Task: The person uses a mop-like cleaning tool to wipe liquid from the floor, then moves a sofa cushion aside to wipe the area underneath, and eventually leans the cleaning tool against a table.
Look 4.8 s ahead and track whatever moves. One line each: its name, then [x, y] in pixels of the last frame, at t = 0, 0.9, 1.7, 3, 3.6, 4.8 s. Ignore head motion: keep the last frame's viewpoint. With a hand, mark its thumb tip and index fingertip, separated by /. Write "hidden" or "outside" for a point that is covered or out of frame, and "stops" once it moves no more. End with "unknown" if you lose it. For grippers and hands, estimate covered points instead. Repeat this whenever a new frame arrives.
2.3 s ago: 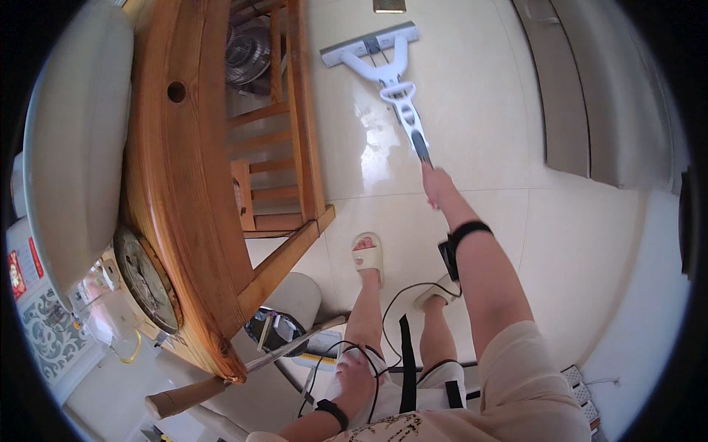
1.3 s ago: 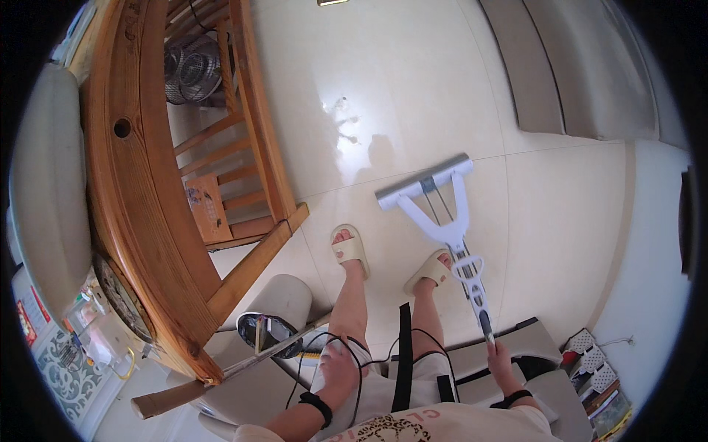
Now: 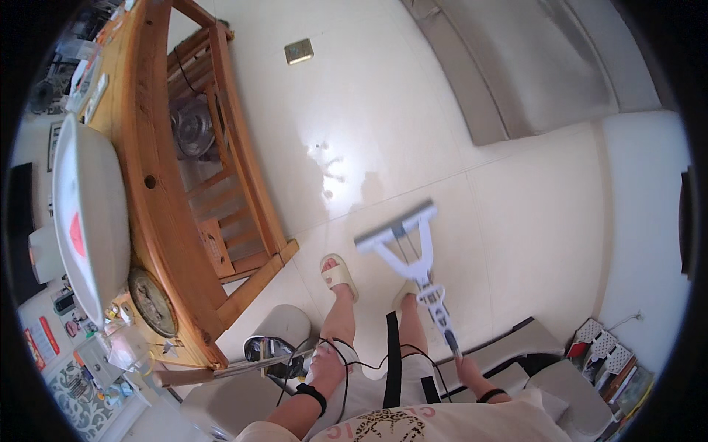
white sponge mop: [428, 290] [464, 202] [436, 45] outside [389, 75] outside
left hand: [350, 368]/[327, 341] [365, 288]/[362, 289] [326, 146]/[320, 152] [313, 79]/[283, 82] [286, 102]/[265, 93] [285, 94]/[263, 94]
right hand: [455, 357]/[459, 367] [472, 226]/[481, 237] [462, 69]/[473, 79] outside/[314, 2] [440, 111]/[454, 128] outside

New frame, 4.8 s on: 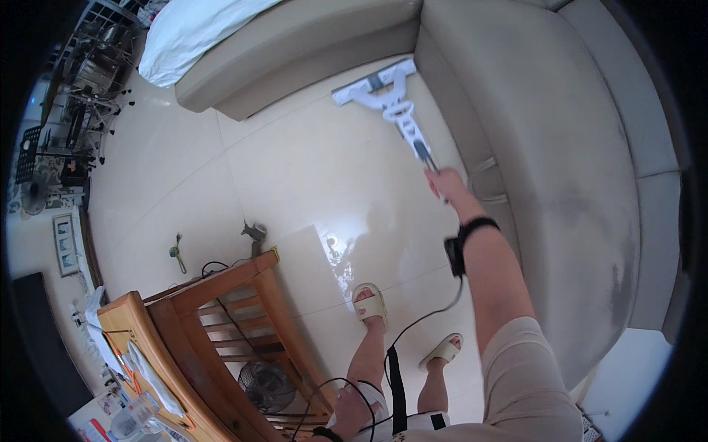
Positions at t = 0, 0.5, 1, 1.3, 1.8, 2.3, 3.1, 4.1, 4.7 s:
white sponge mop: [398, 112] [444, 214] [479, 369] [477, 358] [355, 208] [322, 191] [433, 306] [470, 354] [474, 412]
left hand: [377, 404]/[351, 387] [378, 404]/[353, 385] [378, 400]/[356, 384] [380, 395]/[359, 381] [398, 399]/[371, 381] [419, 400]/[392, 382] [433, 435]/[409, 426] outside/[377, 438] outside
right hand: [423, 169]/[433, 189] [472, 285]/[477, 300] [493, 422]/[493, 435] [495, 417]/[497, 427] [409, 280]/[423, 297] [367, 246]/[378, 262] [484, 341]/[490, 342] [481, 400]/[481, 411] outside

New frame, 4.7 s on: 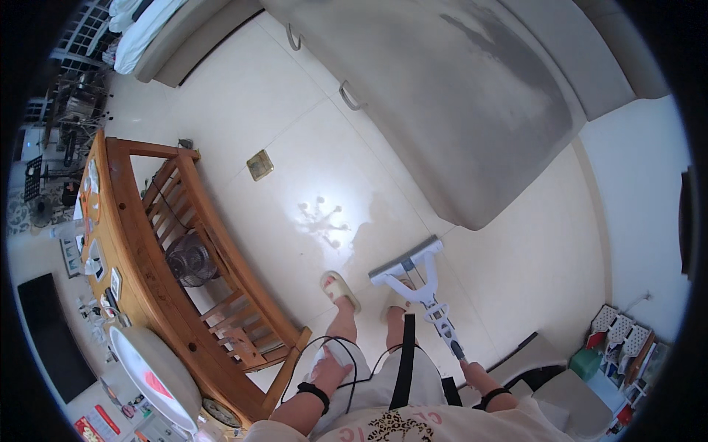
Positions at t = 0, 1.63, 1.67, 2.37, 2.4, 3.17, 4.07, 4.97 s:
white sponge mop: [434, 308] [412, 287] [414, 293] [295, 266] [288, 261] [306, 265] [366, 350] [347, 154]
left hand: [351, 369]/[322, 349] [395, 383]/[366, 375] [395, 384]/[366, 376] [404, 401]/[379, 398] [404, 401]/[379, 398] [402, 403]/[376, 401] [491, 379]/[474, 388] [493, 394]/[476, 401]
right hand: [461, 362]/[468, 375] [464, 332]/[472, 338] [466, 338]/[474, 343] [344, 295]/[352, 302] [331, 287]/[339, 296] [349, 322]/[355, 323] [408, 362]/[411, 363] [366, 173]/[369, 177]

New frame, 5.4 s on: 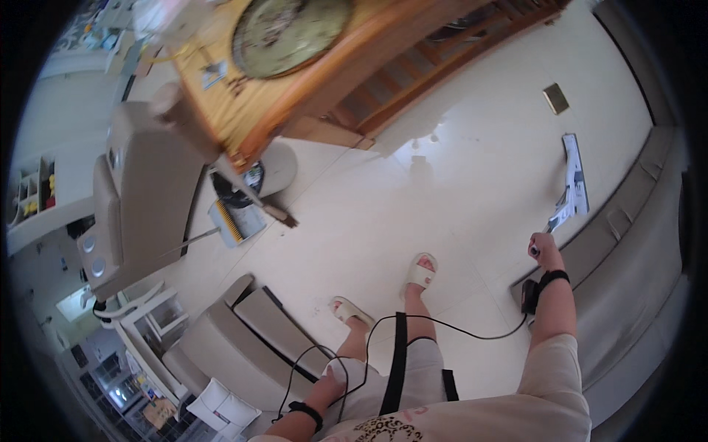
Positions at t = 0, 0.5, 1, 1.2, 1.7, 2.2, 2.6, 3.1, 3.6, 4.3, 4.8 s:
white sponge mop: [569, 206] [430, 250] [322, 304] [313, 318] [316, 330] [351, 354] [334, 312] [339, 253] [350, 281] [387, 384] [377, 331]
left hand: [347, 382]/[328, 365] [356, 384]/[339, 370] [372, 389]/[357, 377] [379, 381]/[364, 371] [403, 365]/[398, 363] [470, 335]/[467, 341] [481, 318]/[479, 324] [482, 329]/[475, 334] [490, 327]/[487, 330] [508, 331]/[506, 331] [506, 332]/[500, 335]
right hand: [534, 237]/[535, 241] [394, 292]/[395, 293] [337, 359]/[339, 360] [341, 366]/[343, 366] [355, 348]/[358, 332] [360, 326]/[358, 322] [309, 270]/[308, 263] [362, 210]/[357, 195] [379, 254]/[378, 245] [388, 366]/[388, 357] [376, 297]/[372, 286]

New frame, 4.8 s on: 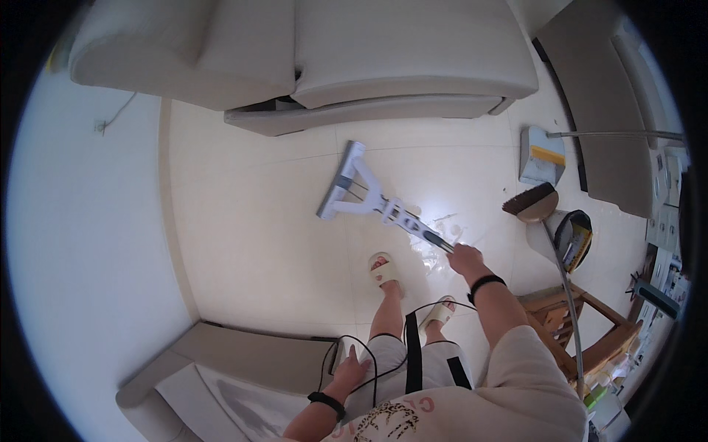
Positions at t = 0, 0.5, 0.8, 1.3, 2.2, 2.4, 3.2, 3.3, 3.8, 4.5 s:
white sponge mop: [389, 210] [481, 288] [493, 318] [437, 283] [423, 281] [484, 292] [505, 295] [501, 295] [502, 307] [499, 310]
left hand: [369, 361]/[350, 345] [397, 374]/[378, 358] [393, 379]/[375, 363] [377, 393]/[359, 379] [377, 396]/[358, 383] [378, 389]/[360, 374] [341, 355]/[327, 332] [340, 354]/[327, 329] [355, 357]/[342, 334] [358, 357]/[344, 335]
right hand: [449, 254]/[457, 253] [506, 343]/[511, 343] [507, 369]/[509, 372] [478, 339]/[487, 337] [478, 316]/[486, 314] [526, 329]/[533, 331] [526, 339]/[525, 338] [523, 342]/[520, 341] [521, 353]/[524, 348] [516, 349]/[523, 340]

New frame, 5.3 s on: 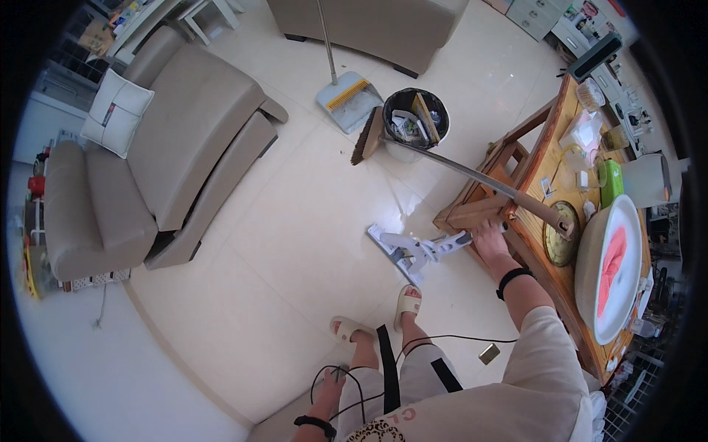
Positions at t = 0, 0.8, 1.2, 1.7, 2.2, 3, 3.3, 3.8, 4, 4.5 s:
white sponge mop: [429, 250] [415, 241] stops
brown broom with metal handle: [445, 161] [445, 161] [445, 161] [430, 164] [410, 136] [446, 68] [485, 81] [498, 100] [487, 96] [482, 83]
gray long-handled dustpan with yellow comb: [350, 102] [350, 102] [350, 102] [350, 102] [350, 102] [351, 82] [377, 72] [401, 72] [405, 77] [430, 92]
left hand: [346, 379]/[326, 370] [299, 342]/[278, 328] [225, 275]/[208, 262] [193, 125]/[178, 115] outside outside outside outside outside outside
right hand: [481, 239]/[481, 232] [476, 293]/[486, 267] [512, 239]/[522, 212] [491, 209]/[498, 204] [467, 197]/[467, 201] [501, 127]/[498, 133] [520, 131]/[519, 134] [512, 168]/[509, 170] [481, 156]/[482, 157] [459, 123]/[461, 122]

